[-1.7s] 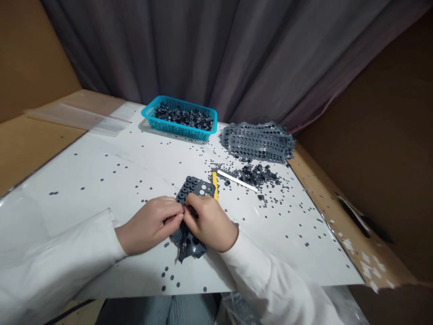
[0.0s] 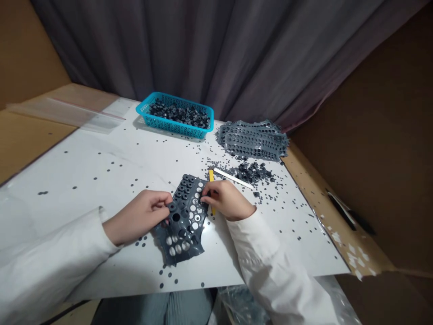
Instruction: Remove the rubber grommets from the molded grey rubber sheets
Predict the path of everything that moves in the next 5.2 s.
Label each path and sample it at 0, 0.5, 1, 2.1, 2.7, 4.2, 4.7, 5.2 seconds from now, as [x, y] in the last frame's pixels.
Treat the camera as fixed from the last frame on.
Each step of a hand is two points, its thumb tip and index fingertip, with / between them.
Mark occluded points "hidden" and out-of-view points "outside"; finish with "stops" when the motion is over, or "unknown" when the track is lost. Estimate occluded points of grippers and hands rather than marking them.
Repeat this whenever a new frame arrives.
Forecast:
perforated grey rubber sheet: [183, 219] [181, 223] [184, 223] [163, 169] [170, 176] [172, 190] [165, 196] [165, 197]
left hand: [167, 212]/[166, 217] [177, 203]/[176, 213] [181, 228]/[166, 242] [129, 159]/[132, 164] [156, 169]/[157, 168] [165, 194]/[162, 191] [166, 193]/[168, 197] [171, 191]/[158, 212]
right hand: [203, 199]/[205, 198] [199, 204]/[194, 209] [175, 229]/[192, 235] [224, 177]/[224, 174] [203, 214]/[207, 225] [186, 98]/[187, 107] [166, 186]/[176, 186] [169, 199]/[175, 210]

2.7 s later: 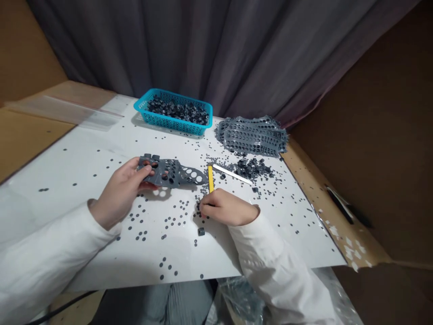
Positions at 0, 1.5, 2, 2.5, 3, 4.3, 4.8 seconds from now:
perforated grey rubber sheet: [169, 172] [171, 186] [164, 192] [164, 193] [154, 199] [167, 190] [164, 203]
left hand: [155, 165]/[156, 165] [164, 190]/[161, 187] [165, 189]/[167, 192] [170, 187]/[157, 207] [161, 173]/[162, 188] [170, 192]/[160, 212] [172, 197]/[157, 206]
right hand: [202, 209]/[207, 220] [185, 94]/[185, 103] [165, 181]/[175, 182] [168, 195]/[175, 205] [197, 167]/[200, 186] [171, 198]/[178, 202] [178, 188]/[183, 200]

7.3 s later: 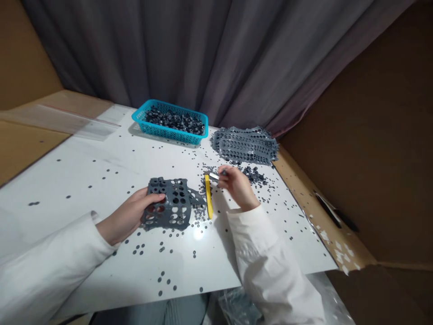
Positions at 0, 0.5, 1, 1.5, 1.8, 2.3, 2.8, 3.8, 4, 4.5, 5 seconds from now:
perforated grey rubber sheet: [170, 203] [172, 209] [172, 215] [166, 230] [167, 225] [166, 214] [163, 228] [166, 211] [171, 213] [169, 201] [169, 214]
left hand: [167, 195]/[165, 195] [172, 204]/[166, 210] [165, 215]/[158, 230] [171, 192]/[165, 212] [170, 192]/[167, 206] [164, 187]/[164, 205] [176, 211]/[161, 226] [167, 189]/[165, 202] [169, 193]/[167, 197] [166, 187]/[169, 191] [167, 209]/[159, 223]
right hand: [227, 173]/[221, 176] [222, 172]/[230, 177] [164, 222]/[182, 214] [173, 198]/[166, 216] [177, 190]/[176, 203] [198, 174]/[194, 185] [168, 209]/[173, 212] [202, 130]/[202, 140] [191, 109]/[193, 113] [184, 109]/[182, 106] [153, 206]/[169, 207]

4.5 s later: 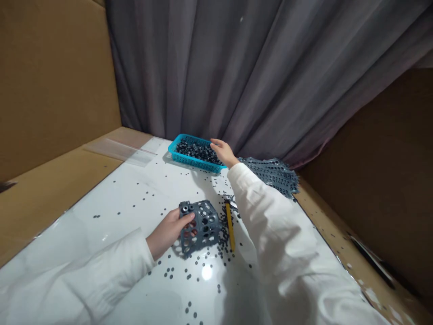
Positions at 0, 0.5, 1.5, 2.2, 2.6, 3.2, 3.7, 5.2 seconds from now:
perforated grey rubber sheet: [198, 227] [198, 240] [201, 252] [195, 244] [193, 247] [182, 257] [187, 263] [195, 237]
left hand: [196, 213]/[197, 217] [196, 235]/[189, 248] [206, 251]/[204, 264] [203, 231]/[193, 243] [199, 221]/[197, 235] [198, 235]/[181, 248] [199, 232]/[181, 245] [201, 224]/[198, 230]
right hand: [210, 145]/[209, 142] [188, 230]/[199, 233] [221, 204]/[216, 223] [200, 229]/[203, 238] [211, 215]/[213, 228] [198, 233]/[201, 235] [210, 219]/[210, 231] [202, 226]/[206, 220]

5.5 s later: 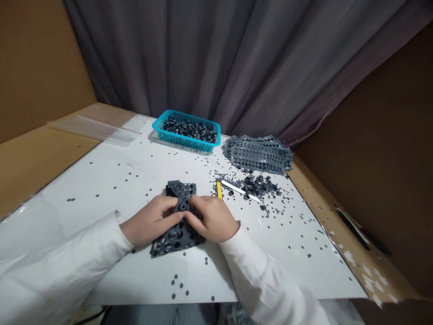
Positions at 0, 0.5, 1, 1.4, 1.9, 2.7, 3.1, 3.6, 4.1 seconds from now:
perforated grey rubber sheet: [177, 220] [179, 223] [177, 230] [175, 235] [188, 239] [184, 207] [180, 213] [179, 216] [175, 222]
left hand: [185, 213]/[177, 223] [182, 201]/[174, 213] [186, 205]/[188, 218] [185, 210]/[179, 227] [193, 226]/[180, 244] [180, 206]/[180, 212] [181, 194]/[184, 202] [187, 201]/[181, 219] [184, 197]/[183, 208]
right hand: [185, 214]/[191, 213] [205, 187]/[209, 200] [185, 212]/[186, 212] [184, 213]/[192, 221] [215, 181]/[216, 196] [218, 178]/[222, 192] [196, 198]/[194, 194] [186, 209]/[189, 217] [197, 193]/[198, 204]

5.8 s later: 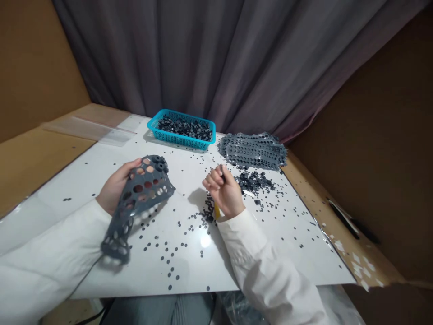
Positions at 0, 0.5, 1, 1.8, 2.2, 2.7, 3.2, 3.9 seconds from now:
perforated grey rubber sheet: [139, 197] [140, 198] [142, 198] [162, 208] [162, 203] [157, 191] [162, 206] [164, 206]
right hand: [221, 164]/[220, 178] [213, 214]/[219, 222] [216, 202]/[227, 209] [198, 116]/[200, 114] [174, 116]/[177, 116] [161, 157]/[167, 156] [166, 203]/[178, 204] [176, 190]/[181, 205]

